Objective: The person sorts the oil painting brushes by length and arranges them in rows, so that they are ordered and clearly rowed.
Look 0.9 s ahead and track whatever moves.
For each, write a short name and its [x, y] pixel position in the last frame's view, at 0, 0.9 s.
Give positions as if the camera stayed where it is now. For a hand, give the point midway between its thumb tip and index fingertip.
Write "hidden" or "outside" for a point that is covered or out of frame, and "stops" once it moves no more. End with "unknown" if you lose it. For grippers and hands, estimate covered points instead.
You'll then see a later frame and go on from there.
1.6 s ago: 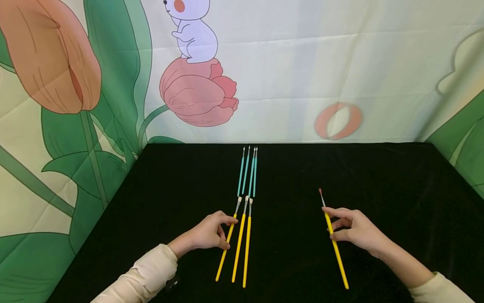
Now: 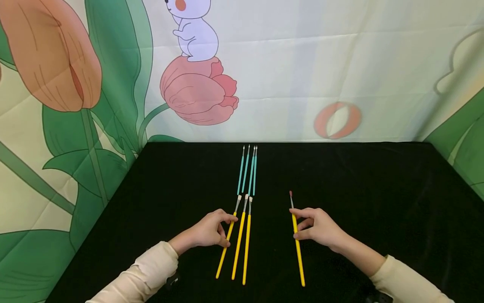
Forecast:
yellow paintbrush with reddish bristles: [297, 239] [273, 244]
right hand: [288, 216] [267, 222]

